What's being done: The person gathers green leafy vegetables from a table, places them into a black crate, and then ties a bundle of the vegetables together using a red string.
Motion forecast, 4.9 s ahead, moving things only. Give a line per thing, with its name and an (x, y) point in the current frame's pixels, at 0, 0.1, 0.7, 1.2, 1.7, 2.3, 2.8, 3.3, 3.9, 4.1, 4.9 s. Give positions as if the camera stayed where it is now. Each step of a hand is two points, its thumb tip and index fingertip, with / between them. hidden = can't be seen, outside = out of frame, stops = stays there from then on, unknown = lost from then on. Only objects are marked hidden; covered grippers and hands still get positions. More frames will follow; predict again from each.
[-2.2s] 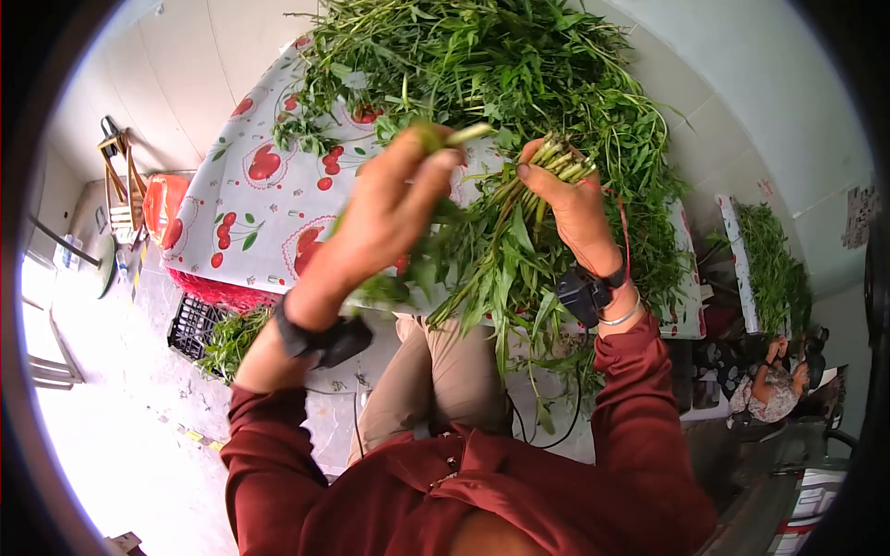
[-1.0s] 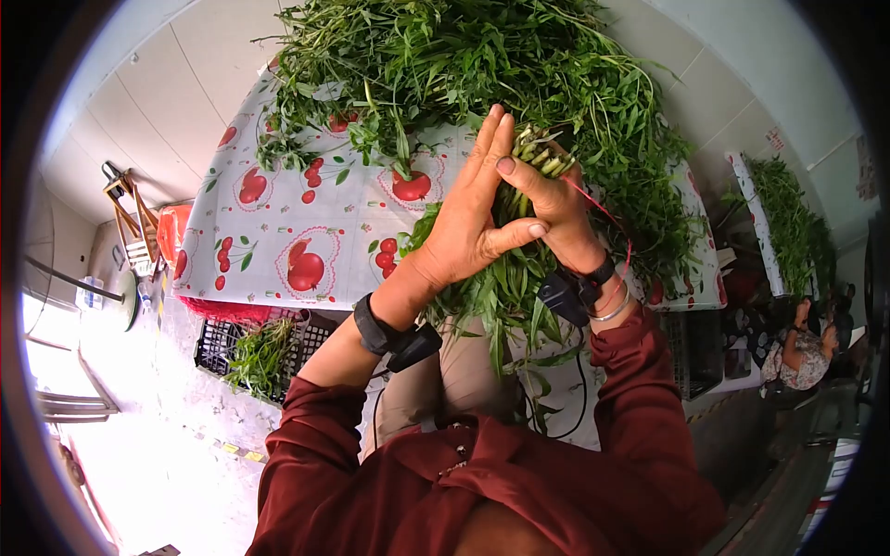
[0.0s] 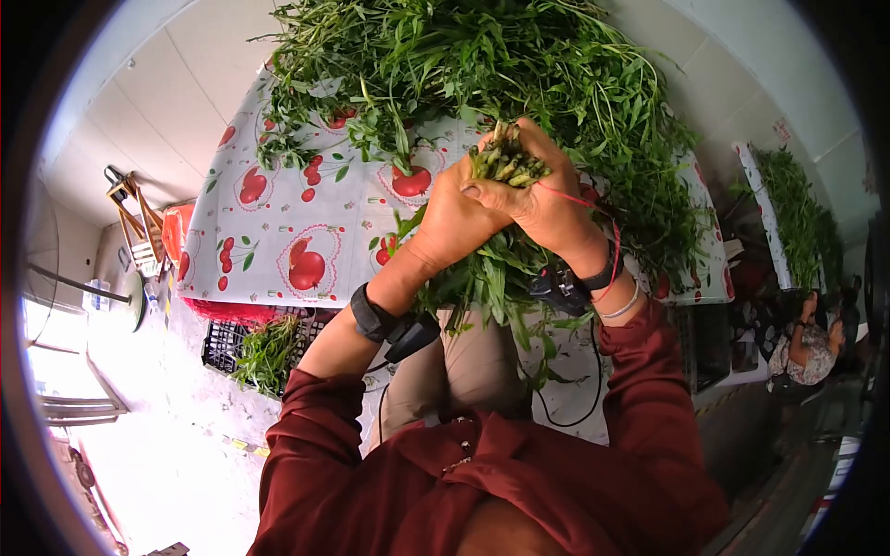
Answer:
bundle of leafy greens: (494, 234) (495, 231) (479, 236) (475, 245) (474, 246) (468, 238) (468, 238) (465, 243) (427, 219) (392, 213) (430, 221)
red string: (591, 204) (602, 205) (607, 161) (595, 167) (591, 179) (586, 199) (577, 209) (597, 171) (663, 139) (628, 107) hidden
left hand: (523, 206)/(512, 171) (517, 198)/(507, 172) (499, 209)/(496, 191) (503, 223)/(505, 198) (503, 219)/(504, 189) (495, 202)/(487, 179) (493, 200)/(479, 185) (495, 219)/(492, 195) (418, 181)/(412, 160) (358, 155)/(356, 139) (456, 181)/(465, 106)
right hand: (473, 186)/(487, 135) (488, 190)/(501, 119) (568, 115)/(515, 107) (531, 135)/(483, 129) (527, 145)/(483, 141) (525, 164)/(484, 136) (511, 175)/(473, 141) (515, 138)/(478, 128) (589, 86)/(550, 97) (578, 97)/(587, 116) (478, 138)/(459, 128)

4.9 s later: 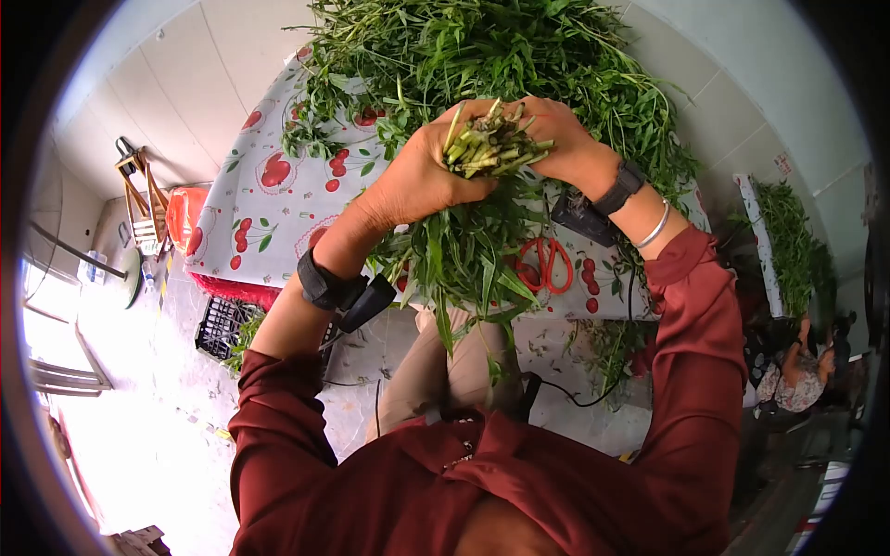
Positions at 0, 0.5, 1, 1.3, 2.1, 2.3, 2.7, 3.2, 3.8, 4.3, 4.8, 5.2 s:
bundle of leafy greens: (466, 215) (446, 200) (425, 201) (429, 206) (431, 217) (426, 215) (429, 210) stops
red string: hidden hidden (506, 117) (513, 122) (483, 118) (475, 117) (479, 122) (487, 125) (483, 143) (483, 146) stops
left hand: (493, 182)/(508, 116) (470, 161)/(469, 115) (433, 153)/(429, 130) (440, 160)/(436, 135) (457, 184)/(461, 154) (449, 179)/(457, 151) (444, 163)/(443, 141) (437, 150)/(432, 134) stops
right hand: (509, 147)/(494, 136) (482, 141)/(476, 139) (531, 108)/(524, 125) (540, 110)/(538, 121) (474, 130)/(463, 116) (485, 115)/(476, 105) (514, 120)/(507, 111) (541, 124)/(534, 118) (551, 167)/(543, 157) (553, 176)/(545, 165) (555, 184)/(547, 173) (561, 189)/(551, 177)

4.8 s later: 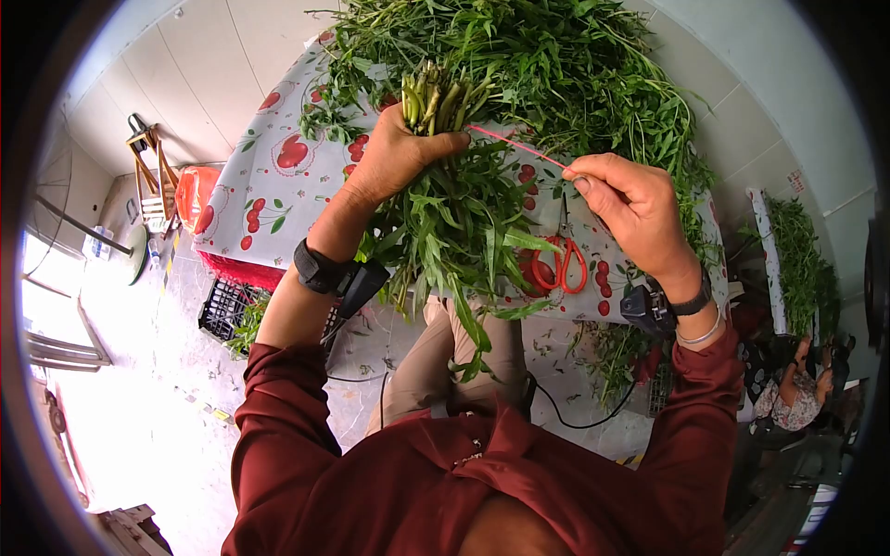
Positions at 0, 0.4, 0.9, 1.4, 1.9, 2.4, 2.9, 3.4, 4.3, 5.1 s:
bundle of leafy greens: (445, 195) (447, 195) (456, 218) (447, 229) (443, 215) (433, 203) (443, 243) (441, 246) (453, 235) (460, 247)
red string: (515, 145) (517, 145) (508, 149) (500, 153) (504, 160) (503, 157) (503, 181) (503, 205) (479, 178) (503, 188)
left hand: (464, 141)/(460, 119) (462, 144)/(460, 122) (507, 184)/(509, 154) (508, 218)/(514, 189) (487, 164)/(481, 120) (469, 158)/(462, 129) (506, 228)/(518, 202) (502, 238)/(512, 208) (500, 202)/(501, 167) (515, 204)/(513, 178)
right hand: (583, 184)/(576, 173) (589, 189)/(579, 177) (512, 190)/(507, 177) (509, 128)/(504, 129) (522, 173)/(509, 178) (548, 182)/(540, 184) (518, 196)/(533, 192) (515, 168)/(505, 171) (521, 188)/(509, 185) (517, 211)/(524, 212)

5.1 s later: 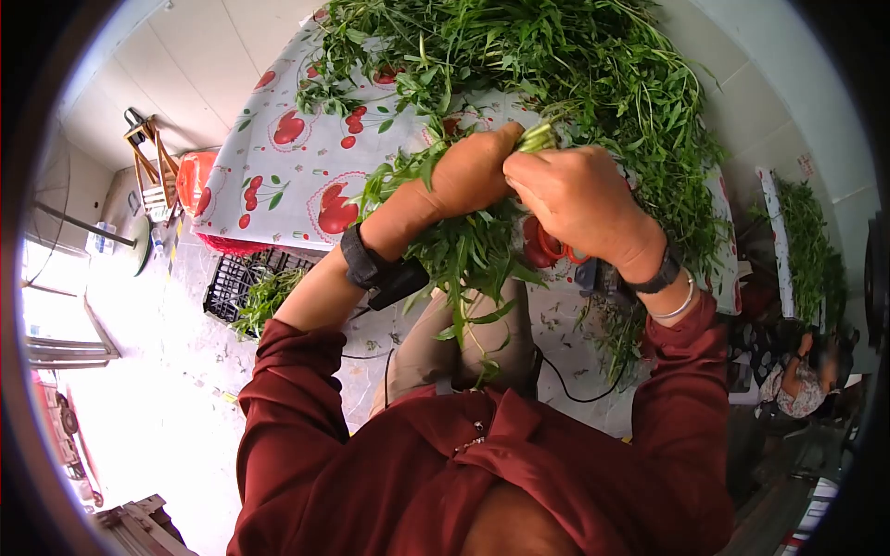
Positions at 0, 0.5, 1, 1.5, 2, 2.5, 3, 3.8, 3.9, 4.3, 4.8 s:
bundle of leafy greens: (462, 215) (465, 216) (471, 219) (466, 215) (438, 182) (407, 164) (408, 150) (422, 160) (426, 157) (444, 175) (455, 179)
red string: (505, 152) (522, 159) (518, 147) (500, 161) (409, 111) (368, 115) hidden hidden hidden hidden hidden
left hand: (518, 170)/(516, 144) (528, 192)/(515, 167) (518, 148)/(515, 155) (498, 142)/(502, 147) (376, 92)/(406, 90) (340, 99)/(372, 91) (345, 117)/(369, 102) (352, 130)/(368, 114) (355, 129)/(380, 112) (386, 123)/(421, 126) (412, 122)/(438, 126)
right hand: (520, 175)/(527, 175) (522, 135)/(525, 135) (511, 120)/(513, 118) (511, 90)/(498, 95) (506, 118)/(496, 123) (440, 216)/(414, 188) (450, 194)/(426, 171) (482, 173)/(463, 141) (474, 145)/(463, 129) (437, 127)/(432, 142) (479, 119)/(473, 125)

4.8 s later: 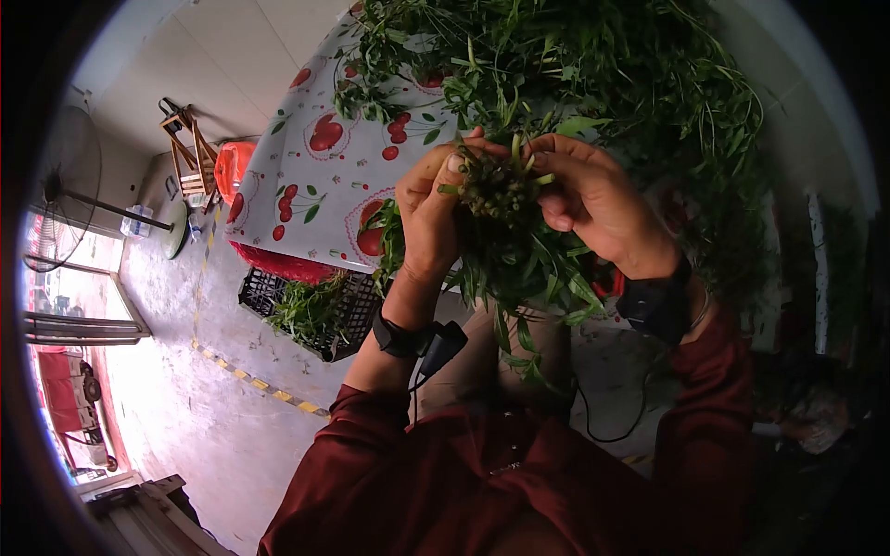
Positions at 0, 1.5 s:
bundle of leafy greens: (508, 225) (517, 241)
left hand: (460, 156)/(490, 158) (502, 153)/(514, 177)
right hand: (539, 155)/(531, 160) (551, 175)/(536, 157)

